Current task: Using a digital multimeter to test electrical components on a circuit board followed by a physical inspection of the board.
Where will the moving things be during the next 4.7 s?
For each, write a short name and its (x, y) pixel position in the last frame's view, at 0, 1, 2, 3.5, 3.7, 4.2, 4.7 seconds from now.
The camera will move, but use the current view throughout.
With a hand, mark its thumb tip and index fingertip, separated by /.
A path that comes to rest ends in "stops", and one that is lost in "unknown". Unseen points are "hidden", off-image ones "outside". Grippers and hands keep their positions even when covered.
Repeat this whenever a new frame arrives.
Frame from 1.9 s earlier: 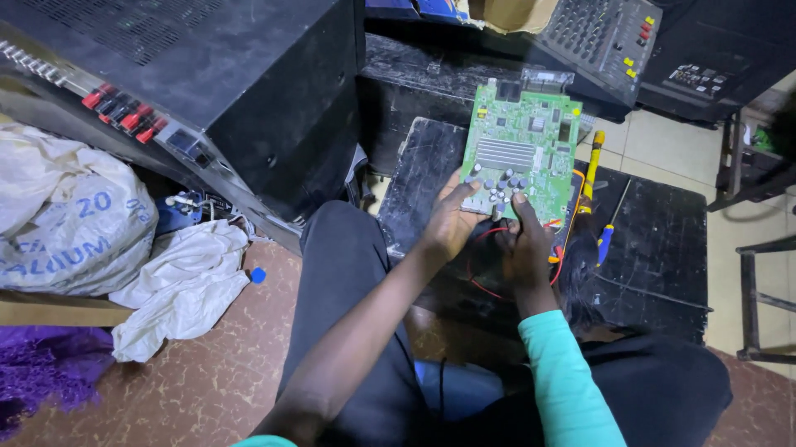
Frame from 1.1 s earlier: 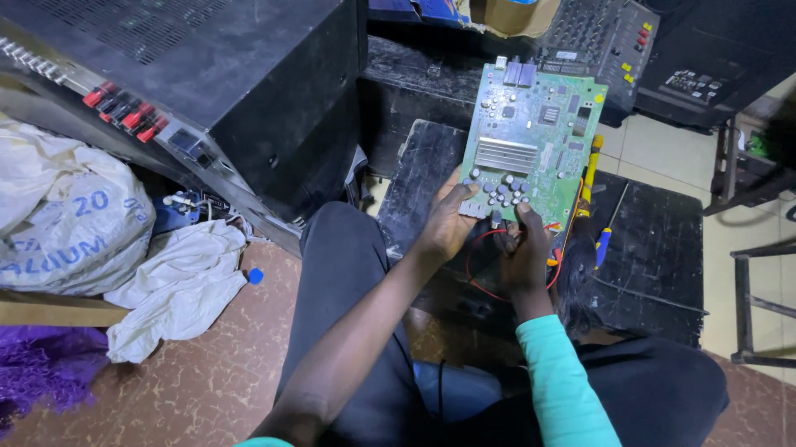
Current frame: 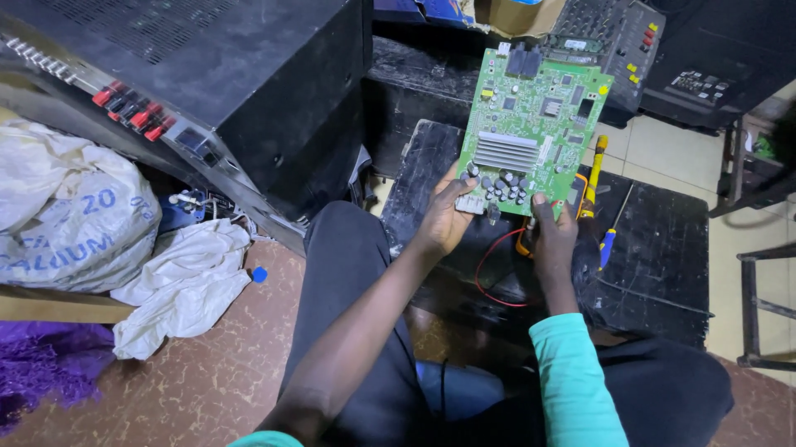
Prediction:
green circuit board: (531, 132) (495, 124) (503, 143) (559, 170) (545, 170) (519, 183) (516, 160)
yellow-handled brush with dark bristles: (587, 214) (587, 214) (587, 214) hidden (603, 222) (611, 223) (597, 215)
left hand: (476, 182)/(475, 151) (446, 158)/(444, 138) (458, 191)/(460, 175) (516, 217)/(512, 199) (493, 223)/(494, 209) (486, 219)/(492, 221) (485, 181)/(494, 172)
right hand: (537, 189)/(536, 206) (509, 215)/(524, 212) (583, 200)/(591, 208) (578, 208)/(578, 217) (574, 212)/(574, 220) (582, 216)/(588, 211) (558, 212)/(567, 204)

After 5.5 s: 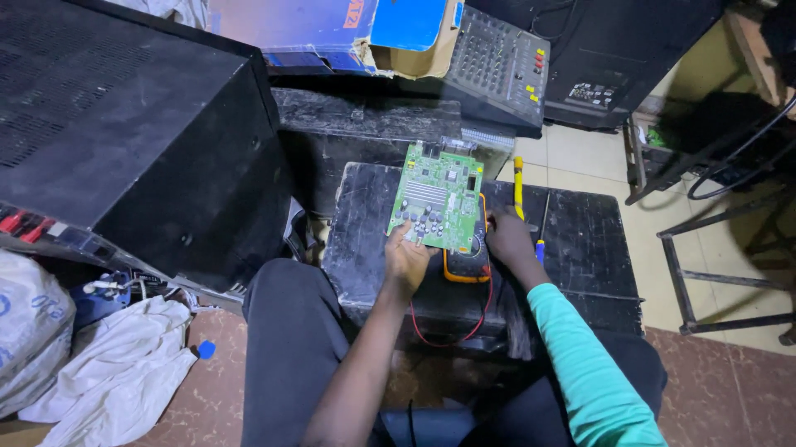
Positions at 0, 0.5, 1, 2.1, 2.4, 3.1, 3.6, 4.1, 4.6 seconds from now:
green circuit board: (438, 197) (438, 198) (422, 173) (400, 186) (393, 195) (437, 202) (458, 202) (454, 206) (415, 198)
orange multimeter with test leads: (468, 248) (478, 247) (475, 254) (481, 262) stops
yellow-handled brush with dark bristles: (519, 223) (519, 223) (519, 223) (519, 223) (519, 223) (519, 223) (534, 240) stops
pink toothbrush: hidden hidden hidden hidden (528, 194) (498, 237) (539, 239) (546, 214) (456, 243)
left hand: (406, 221)/(419, 216) (409, 220)/(422, 210) (397, 211)/(404, 198) (373, 225)/(380, 208) (369, 236)/(375, 220) (415, 229)/(417, 213) (435, 227)/(438, 211) (432, 233)/(436, 218) (393, 236)/(396, 221)
right hand: (488, 226)/(486, 219) (468, 228)/(475, 220) (474, 238)/(482, 225) (472, 215)/(468, 213) (531, 185)/(543, 171) (488, 249)/(504, 249) (523, 241)/(537, 247) (532, 216)/(524, 216) (474, 257)/(465, 242)

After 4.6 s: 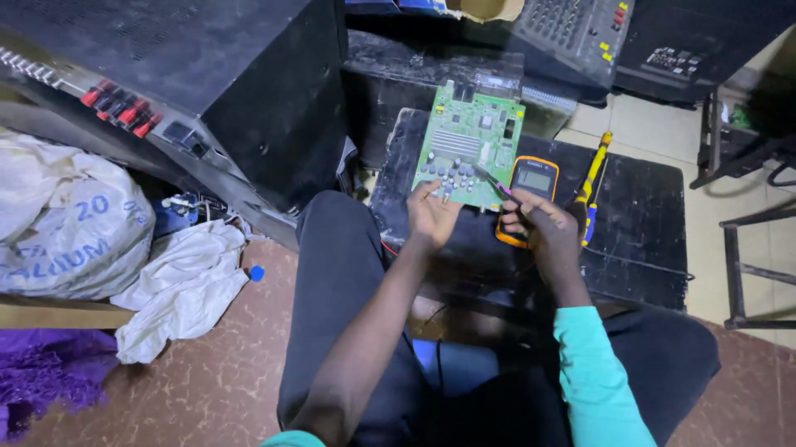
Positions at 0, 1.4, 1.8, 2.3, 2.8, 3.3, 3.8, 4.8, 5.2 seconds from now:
green circuit board: (469, 147) (482, 144) (464, 142) (466, 133) (495, 139) (494, 152) (481, 147) (497, 160) (496, 155)
pink toothbrush: (505, 191) (515, 223) (486, 225) (494, 215) (499, 222) (497, 226) (507, 214) (512, 187) (518, 183)
left hand: (442, 182)/(446, 168) (449, 186)/(456, 174) (443, 185)/(446, 179) (454, 187)/(456, 169) (470, 202)/(465, 180) (455, 204)/(452, 185) (447, 197)/(446, 184) (463, 183)/(470, 178) (463, 181)/(471, 171)
right hand: (522, 206)/(515, 192) (534, 241)/(522, 220) (497, 239)/(491, 225) (508, 236)/(499, 218) (514, 233)/(503, 223) (509, 234)/(498, 221) (517, 228)/(517, 216) (521, 194)/(530, 192) (527, 187)/(535, 186)

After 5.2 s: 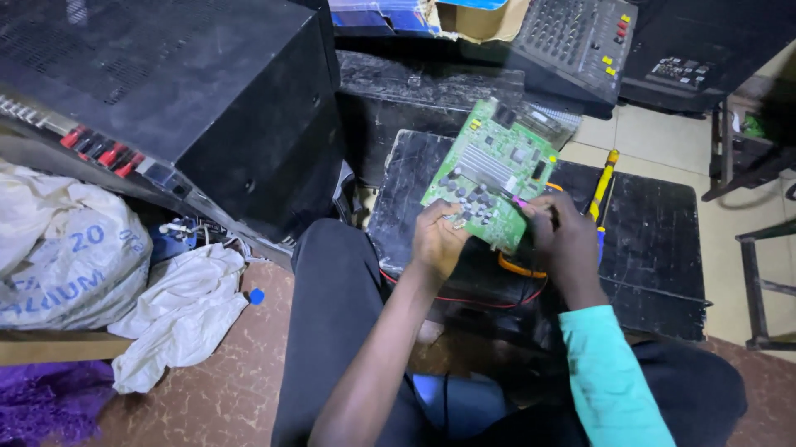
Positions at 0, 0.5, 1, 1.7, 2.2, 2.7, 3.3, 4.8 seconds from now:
green circuit board: (491, 174) (489, 162) (501, 151) (502, 162) (507, 174) (502, 172) (507, 183) (522, 194)
pink toothbrush: (515, 201) (522, 204) (527, 205) (527, 203) (550, 188) (532, 201) (562, 189) (573, 187)
left hand: (458, 200)/(467, 189) (453, 201)/(462, 188) (450, 217)/(452, 195) (444, 224)/(444, 202) (441, 221)/(444, 197) (439, 225)/(440, 204) (449, 224)/(448, 204) (497, 240)/(507, 191)
right hand: (525, 206)/(533, 204) (529, 209)/(541, 209) (542, 212)/(548, 210) (548, 214)/(542, 205) (556, 196)/(559, 199) (539, 209)/(542, 205) (576, 196)/(579, 191) (579, 196)/(577, 197)

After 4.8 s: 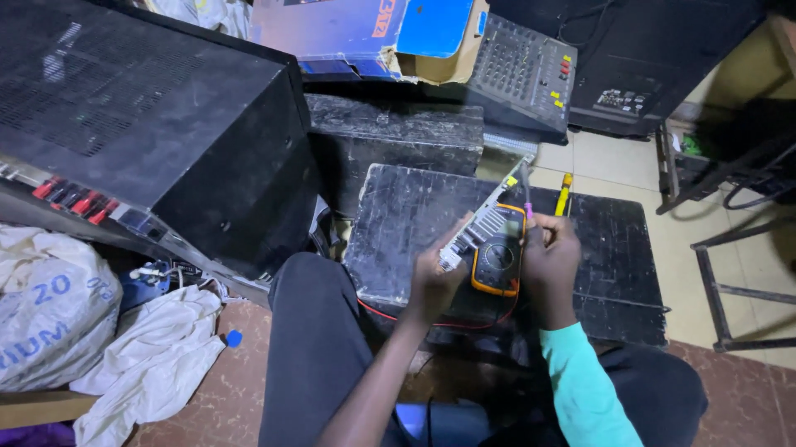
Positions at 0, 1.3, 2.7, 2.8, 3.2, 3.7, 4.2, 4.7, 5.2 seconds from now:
green circuit board: (483, 217) (485, 215) (455, 200) (453, 196) (450, 192) (449, 195) (437, 192) (440, 191) (445, 187)
pink toothbrush: (529, 209) (522, 205) (520, 228) (530, 225) (511, 226) (498, 238) (479, 269) (480, 261) (460, 261)
left hand: (464, 261)/(469, 215) (444, 271)/(443, 242) (404, 249)/(406, 227) (400, 247)/(404, 226) (402, 245)/(407, 224) (403, 249)/(407, 228) (392, 244)/(395, 229) (399, 242)/(402, 229) (402, 222)/(407, 215)
right hand: (534, 216)/(533, 217) (526, 216)/(528, 213) (518, 235)/(524, 236) (527, 229)/(534, 232) (512, 239)/(518, 236) (502, 252)/(505, 248) (487, 281)/(496, 280) (489, 275)/(493, 268) (456, 268)/(468, 273)

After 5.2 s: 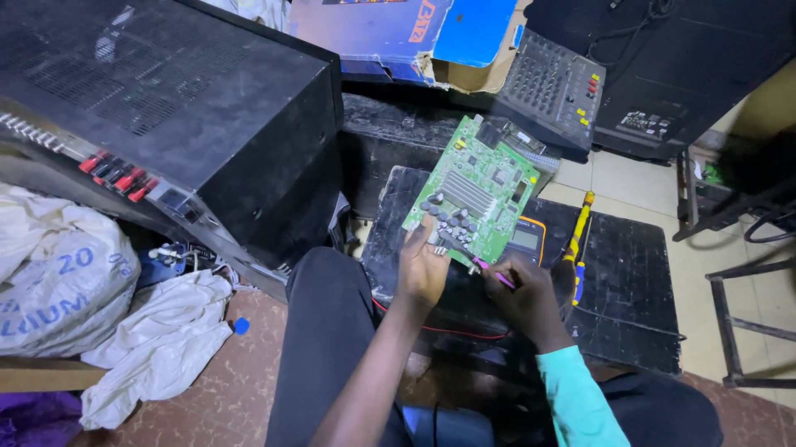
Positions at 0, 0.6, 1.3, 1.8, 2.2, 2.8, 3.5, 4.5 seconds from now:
green circuit board: (473, 191) (462, 189) (464, 177) (479, 177) (467, 176) (472, 192) (473, 213) (478, 211)
pink toothbrush: (484, 266) (489, 265) (490, 274) (490, 267) (491, 267) (495, 239) (523, 236) (530, 209)
left hand: (427, 223)/(432, 216) (407, 223)/(422, 213) (418, 221)/(423, 205) (420, 225)/(431, 212) (421, 219)/(424, 201) (475, 235)/(453, 191) (456, 229)/(462, 235) (464, 231)/(423, 233)
right hand: (479, 272)/(491, 277) (490, 273)/(505, 281) (499, 285)/(501, 280) (485, 271)/(495, 272) (501, 283)/(506, 276) (474, 242)/(471, 250) (503, 244)/(496, 243) (499, 212)/(501, 195)

